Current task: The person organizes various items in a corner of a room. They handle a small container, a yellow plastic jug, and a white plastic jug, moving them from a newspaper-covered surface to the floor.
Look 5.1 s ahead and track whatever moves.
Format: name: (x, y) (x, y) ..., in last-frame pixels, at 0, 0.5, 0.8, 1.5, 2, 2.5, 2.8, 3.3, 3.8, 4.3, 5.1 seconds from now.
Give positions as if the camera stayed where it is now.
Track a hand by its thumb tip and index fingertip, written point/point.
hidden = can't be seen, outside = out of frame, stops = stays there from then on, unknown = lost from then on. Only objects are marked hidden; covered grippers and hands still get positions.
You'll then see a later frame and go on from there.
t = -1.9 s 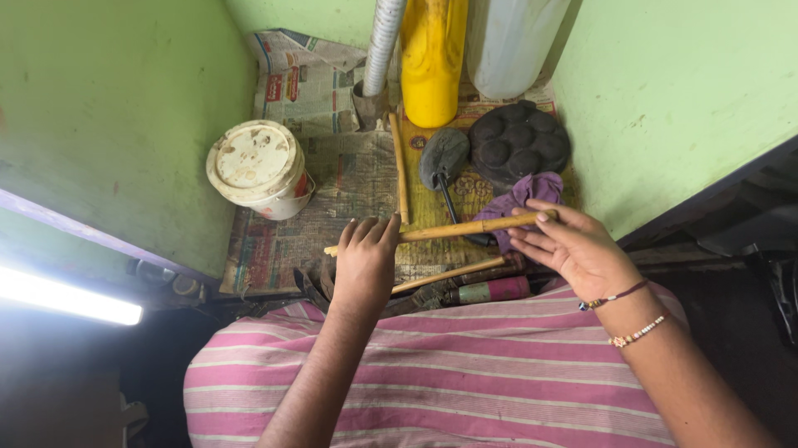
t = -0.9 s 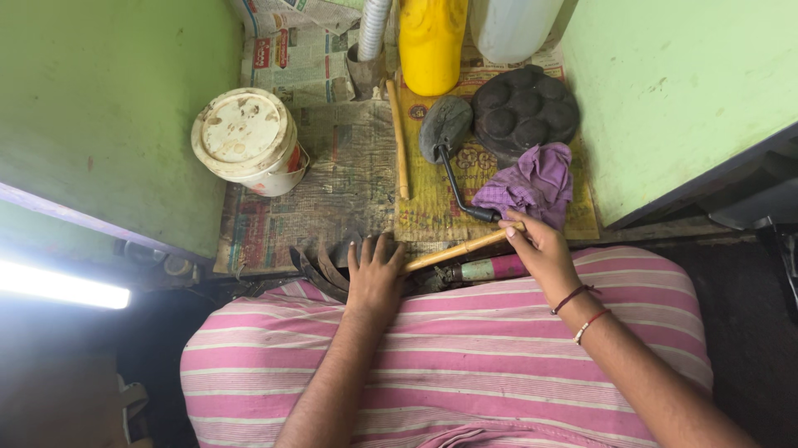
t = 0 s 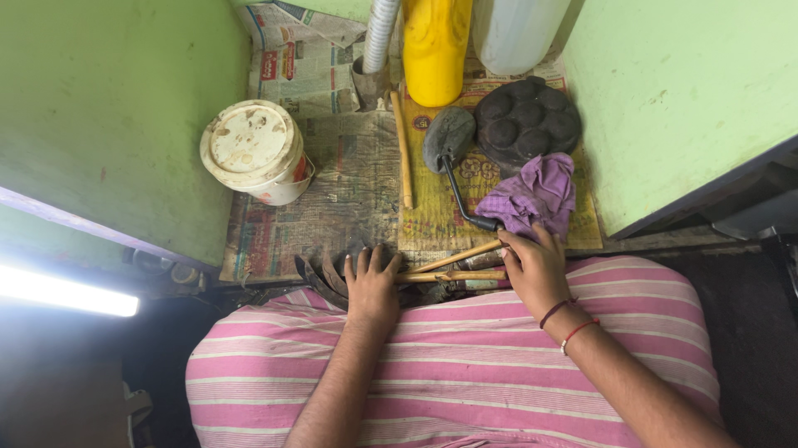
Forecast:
slightly curved wooden stick: (404, 149) (404, 149) (404, 149) (404, 149) (399, 154) (416, 180) (426, 196) (450, 196) (437, 210) (446, 220) (467, 230)
left hand: (388, 287)/(397, 253) (394, 257)/(392, 234) (400, 233)/(400, 206) (405, 233)/(412, 201) (406, 224)/(410, 208) (432, 243)/(438, 218) (440, 260)/(448, 228) (427, 255)/(435, 227) (389, 240)/(409, 189) (383, 223)/(388, 199) (412, 244)/(412, 225)
right hand: (505, 250)/(501, 234) (506, 229)/(499, 220) (501, 210)/(494, 202) (480, 208)/(471, 207) (470, 217)/(460, 215) (452, 218)/(443, 221) (454, 216)/(440, 226) (470, 216)/(457, 214) (499, 220)/(469, 225) (527, 221)/(497, 215) (553, 207)/(535, 197)

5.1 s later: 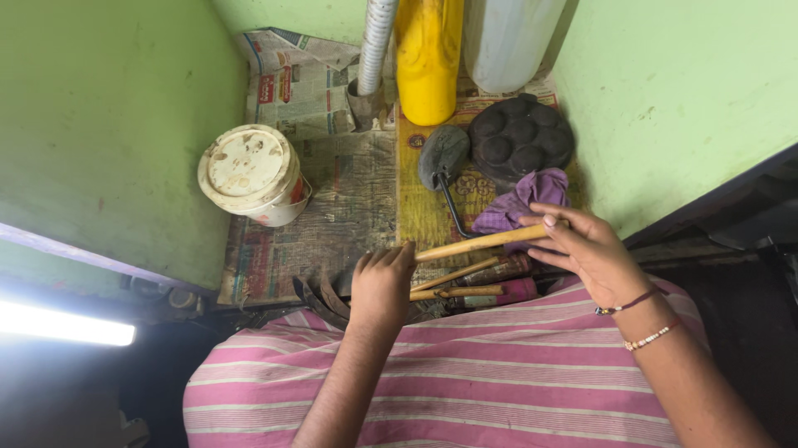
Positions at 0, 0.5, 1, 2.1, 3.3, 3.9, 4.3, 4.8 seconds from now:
slightly curved wooden stick: (466, 245) (450, 270) (438, 270) (412, 277) (418, 281) (415, 259) stops
left hand: (413, 260)/(412, 241) (410, 297)/(427, 258) (417, 303)/(425, 260) (393, 302)/(396, 266) (416, 300)/(418, 276) (414, 287)/(416, 261) (406, 266)/(408, 241) (404, 262)/(406, 240)
right hand: (550, 221)/(533, 210) (529, 250)/(509, 244) (517, 249)/(496, 245) (469, 272)/(458, 254) (496, 278)/(483, 261) (504, 257)/(498, 246) (496, 235)/(488, 225) (501, 247)/(487, 228)

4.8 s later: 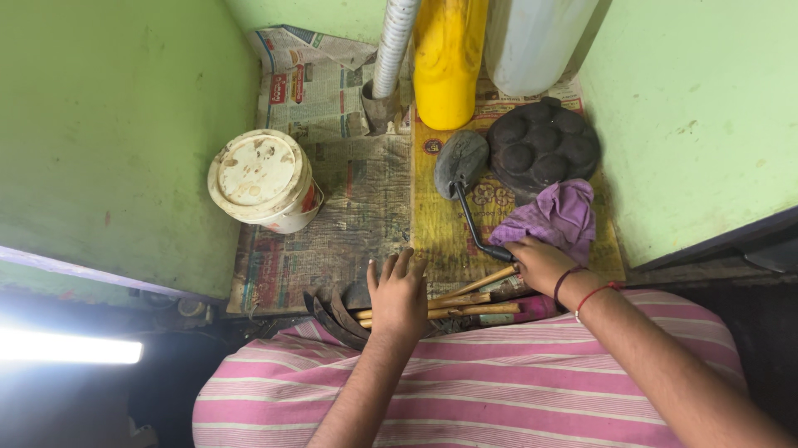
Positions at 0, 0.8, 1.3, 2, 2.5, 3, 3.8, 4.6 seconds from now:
black motorbike side mirror: (458, 183) (458, 183) (457, 181) (448, 192) (451, 246) (496, 232) (500, 255) (473, 286)
left hand: (419, 281)/(421, 258) (421, 279)/(423, 256) (415, 286)/(422, 260) (444, 270)/(439, 228) (445, 251)/(425, 216) (483, 240)/(486, 205) (501, 275)/(498, 235) (461, 296)/(471, 245)
right hand: (520, 264)/(504, 244) (514, 268)/(503, 242) (511, 257)/(494, 237) (470, 258)/(464, 235) (467, 274)/(455, 248) (573, 200)/(568, 177) (544, 239)/(521, 229) (548, 268)/(504, 253)

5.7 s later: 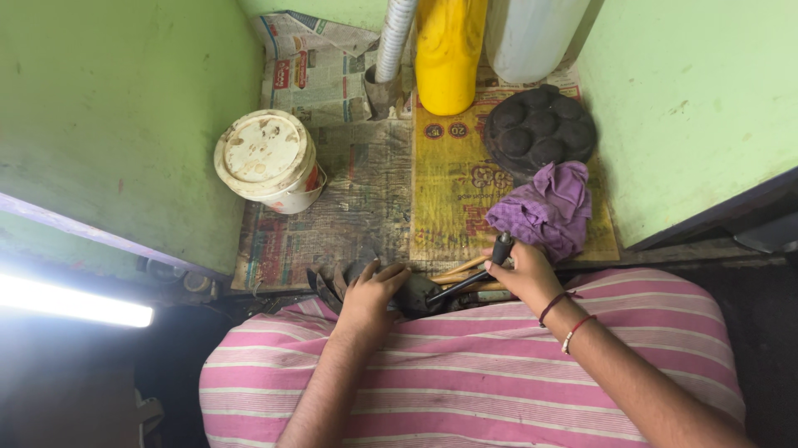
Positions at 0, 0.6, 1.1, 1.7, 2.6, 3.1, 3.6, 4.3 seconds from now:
black motorbike side mirror: (424, 296) (418, 296) (412, 283) (418, 282) (408, 271) stops
left hand: (393, 315)/(409, 268) (392, 317)/(398, 266) (391, 284)/(387, 261) (421, 299)/(417, 271) (406, 270)/(404, 242) (401, 259)/(399, 225) (388, 218)/(378, 177) (315, 207)/(294, 170)
right hand: (485, 265)/(489, 245) (479, 257)/(482, 246) (482, 250)/(492, 244) (487, 258)/(500, 227) (512, 237)/(502, 223) (512, 227)/(504, 213) (508, 201)/(504, 190) (471, 175)/(466, 158)

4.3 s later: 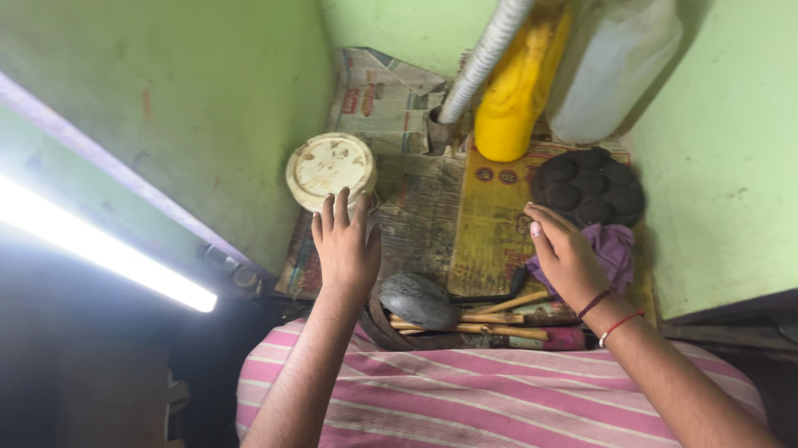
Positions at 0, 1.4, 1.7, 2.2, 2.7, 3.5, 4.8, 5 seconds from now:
small white lidded bucket: (332, 177) (332, 177) (332, 177) (337, 175) (338, 175) (358, 202) (432, 231) (467, 239)
left hand: (375, 231)/(364, 194) (319, 217)/(294, 201) (318, 208)/(289, 196) (316, 185)/(295, 192) (314, 187)/(294, 188) (328, 220)/(328, 204) (402, 259)/(392, 204) (435, 267)/(426, 208)
right hand: (532, 227)/(528, 211) (417, 209)/(411, 207) (404, 209)/(399, 208) (397, 193)/(393, 192) (368, 174)/(375, 165) (385, 217)/(399, 191) (472, 255)/(470, 216) (508, 265)/(505, 222)

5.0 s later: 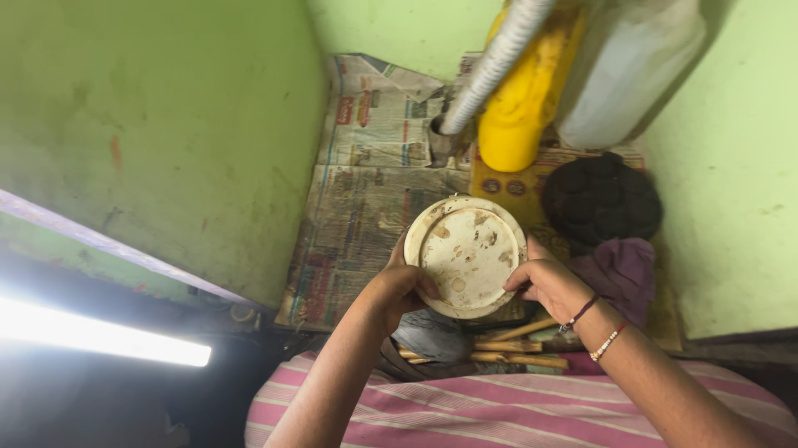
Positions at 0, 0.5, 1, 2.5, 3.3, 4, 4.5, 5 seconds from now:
small white lidded bucket: (465, 256) (561, 281) (637, 316) outside outside outside outside outside
left hand: (433, 292)/(420, 227) (526, 321)/(508, 236) (599, 365)/(577, 259) outside (780, 442)/(751, 363) (710, 406)/(704, 406) outside outside
right hand: (510, 282)/(503, 235) (613, 320)/(612, 252) (699, 373)/(689, 294) outside outside outside outside outside

